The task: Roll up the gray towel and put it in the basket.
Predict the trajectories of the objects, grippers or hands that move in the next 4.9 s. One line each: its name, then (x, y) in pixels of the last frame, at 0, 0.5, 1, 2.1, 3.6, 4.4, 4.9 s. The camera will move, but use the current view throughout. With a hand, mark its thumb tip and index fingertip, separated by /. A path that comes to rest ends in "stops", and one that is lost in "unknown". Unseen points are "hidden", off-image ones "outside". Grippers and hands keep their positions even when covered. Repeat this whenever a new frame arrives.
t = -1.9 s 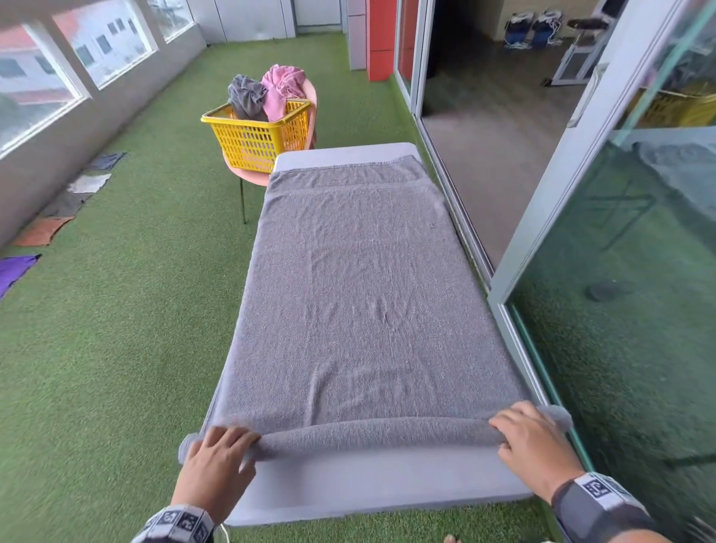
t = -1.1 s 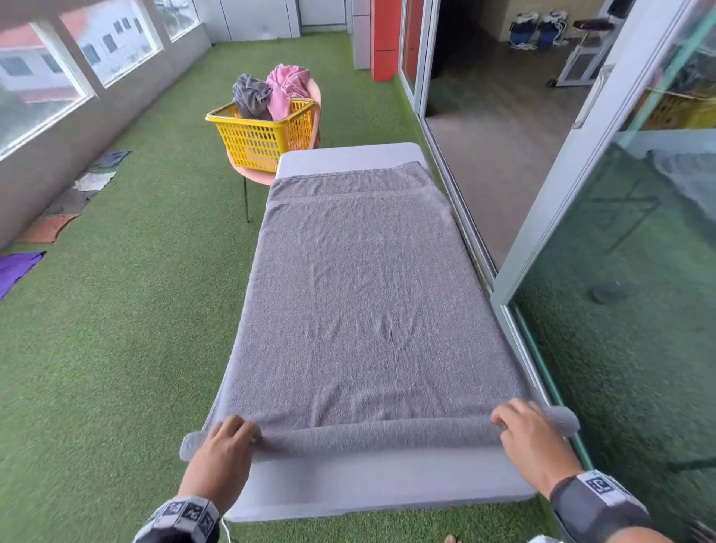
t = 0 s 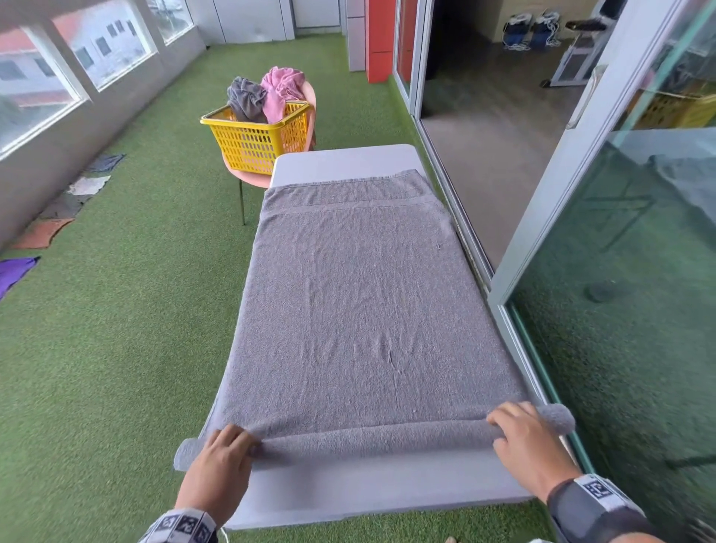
gray towel: (362, 322) (363, 332) (362, 326) (364, 330) (366, 344) (366, 341) (365, 348)
left hand: (249, 456)/(258, 447) (250, 486)/(248, 486) (259, 446)/(259, 447) (247, 462)/(257, 447) (254, 462)/(247, 477) (257, 472)/(266, 450) (255, 451)/(258, 449)
right hand: (499, 437)/(481, 426) (496, 436)/(502, 457) (503, 432)/(492, 433) (496, 432)/(474, 418) (488, 431)/(497, 450) (492, 435)/(497, 441) (490, 412)/(494, 419)

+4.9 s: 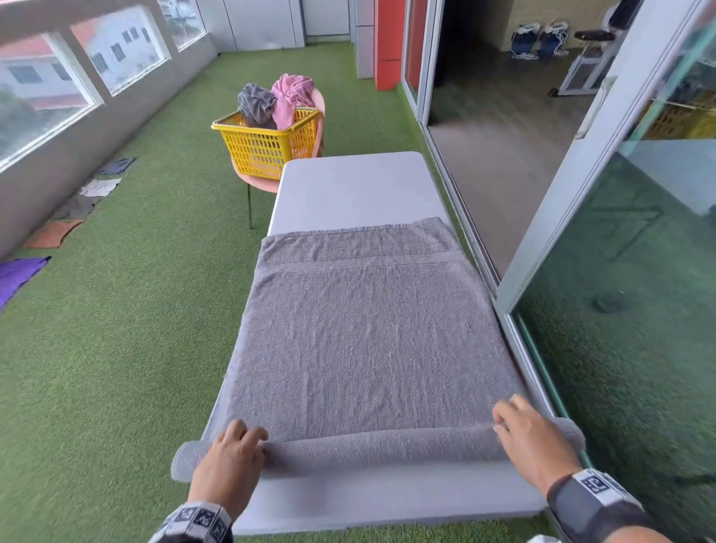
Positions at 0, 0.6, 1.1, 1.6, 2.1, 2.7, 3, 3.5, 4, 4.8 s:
gray towel: (369, 355) (370, 356) (369, 353) (372, 355) (370, 358) (363, 381) (363, 381) (375, 385) (379, 379) (395, 362)
left hand: (259, 456)/(262, 454) (265, 469)/(258, 473) (256, 466)/(270, 446) (261, 464)/(262, 460) (278, 421)/(276, 428) (356, 352)/(351, 360) (443, 292)/(446, 296) (508, 315)/(505, 311) (457, 282)/(464, 276) (469, 283)/(474, 284)
right hand: (496, 423)/(501, 430) (490, 440)/(496, 449) (495, 434)/(484, 432) (486, 430)/(490, 441) (476, 406)/(478, 416) (499, 351)/(500, 362) (500, 324)/(501, 321) (503, 318)/(510, 316) (485, 330)/(497, 331) (474, 286)/(484, 292)

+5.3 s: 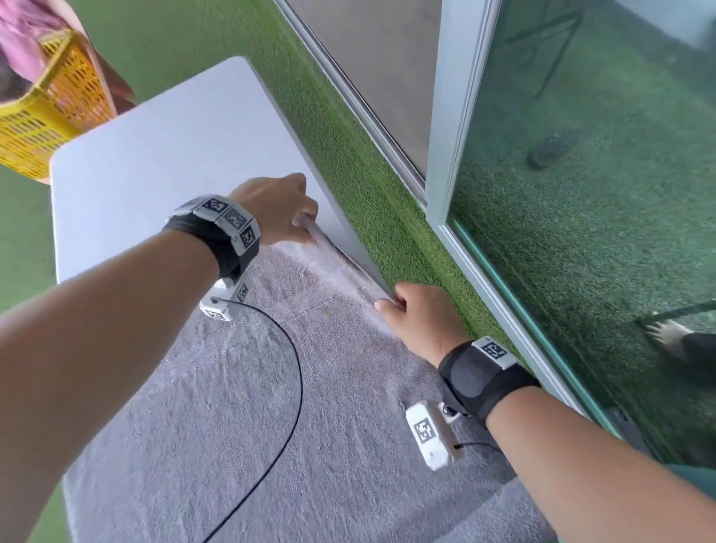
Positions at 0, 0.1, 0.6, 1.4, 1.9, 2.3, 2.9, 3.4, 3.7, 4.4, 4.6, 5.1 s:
gray towel: (296, 409) (299, 405) (307, 427) (260, 499) (265, 515) (258, 502) (263, 532) (259, 499) (263, 518) (265, 506) (268, 503) (270, 525)
left hand: (317, 236)/(312, 220) (314, 201)/(313, 198) (298, 289)/(302, 280) outside outside outside outside outside outside outside outside outside
right hand: (381, 299)/(399, 318) (386, 292)/(402, 314) (424, 308)/(425, 310) outside outside outside outside outside/(425, 540) outside outside/(419, 532) outside/(434, 542) outside

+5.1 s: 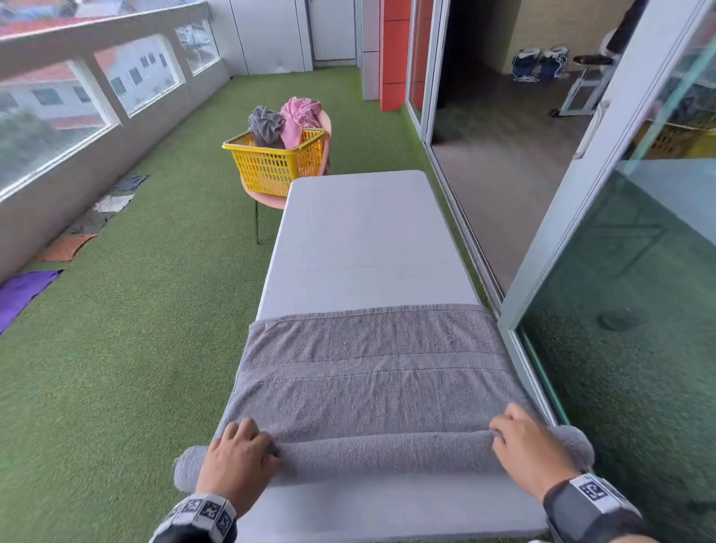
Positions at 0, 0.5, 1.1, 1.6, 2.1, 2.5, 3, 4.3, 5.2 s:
gray towel: (378, 397) (378, 393) (380, 410) (379, 406) (382, 425) (382, 417) (381, 436) (375, 397) (335, 417)
left hand: (272, 466)/(266, 467) (277, 485)/(280, 452) (272, 449)/(273, 443) (277, 484)/(275, 464) (273, 444)/(269, 450) (284, 475)/(286, 438) (275, 461)/(268, 463) (271, 429)/(279, 393) (317, 442)/(329, 408)
right hand: (497, 432)/(494, 441) (496, 451)/(479, 423) (498, 429)/(492, 432) (498, 450)/(484, 428) (493, 429)/(494, 445) (483, 461)/(466, 428) (487, 433)/(491, 445) (488, 403)/(471, 371) (341, 458)/(350, 391)

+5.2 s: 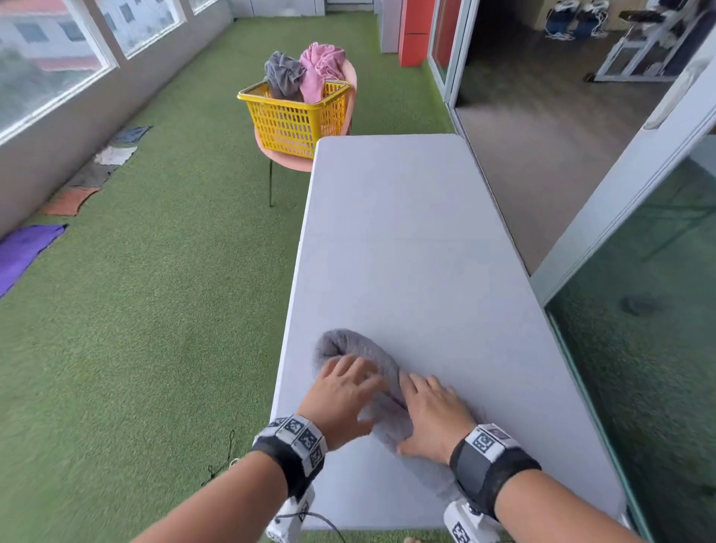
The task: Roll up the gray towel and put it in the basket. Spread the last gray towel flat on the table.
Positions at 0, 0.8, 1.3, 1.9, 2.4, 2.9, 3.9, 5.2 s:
gray towel: (389, 403) (215, 387) (90, 324) (189, 167) (237, 101) (277, 77) (291, 88) (291, 88)
left hand: (372, 429)/(383, 393) (178, 440)/(173, 361) (40, 356)/(44, 301) (161, 171)/(169, 146) (215, 101)/(225, 84) (260, 71)/(273, 62) (292, 71)/(294, 76) (277, 15)/(283, 14)
right hand: (396, 446)/(401, 375) (239, 398)/(222, 351) (114, 330)/(101, 289) (203, 168)/(200, 146) (243, 102)/(248, 85) (280, 78)/(288, 69) (303, 79)/(305, 81) (280, 22)/(281, 26)

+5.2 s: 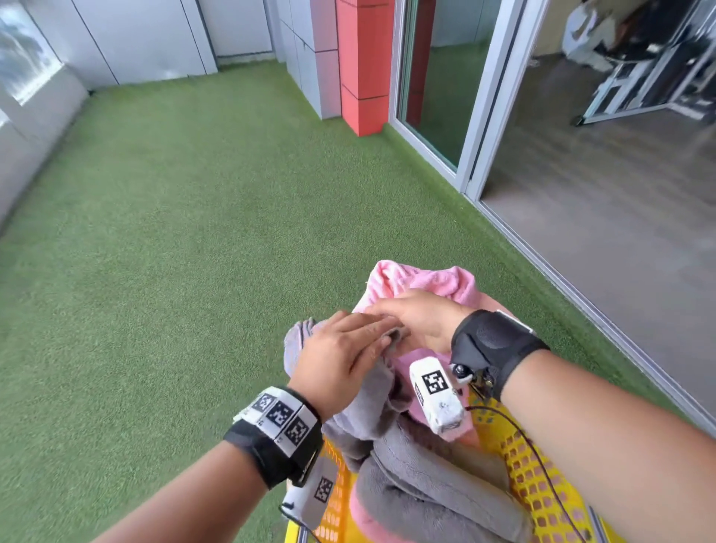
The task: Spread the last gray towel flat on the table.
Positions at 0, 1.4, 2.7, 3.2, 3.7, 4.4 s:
gray towel: (352, 392) (327, 313) hidden hidden hidden hidden
left hand: (384, 338)/(395, 321) (210, 230)/(200, 243) unknown
right hand: (363, 315)/(365, 324) (448, 280)/(468, 235) unknown

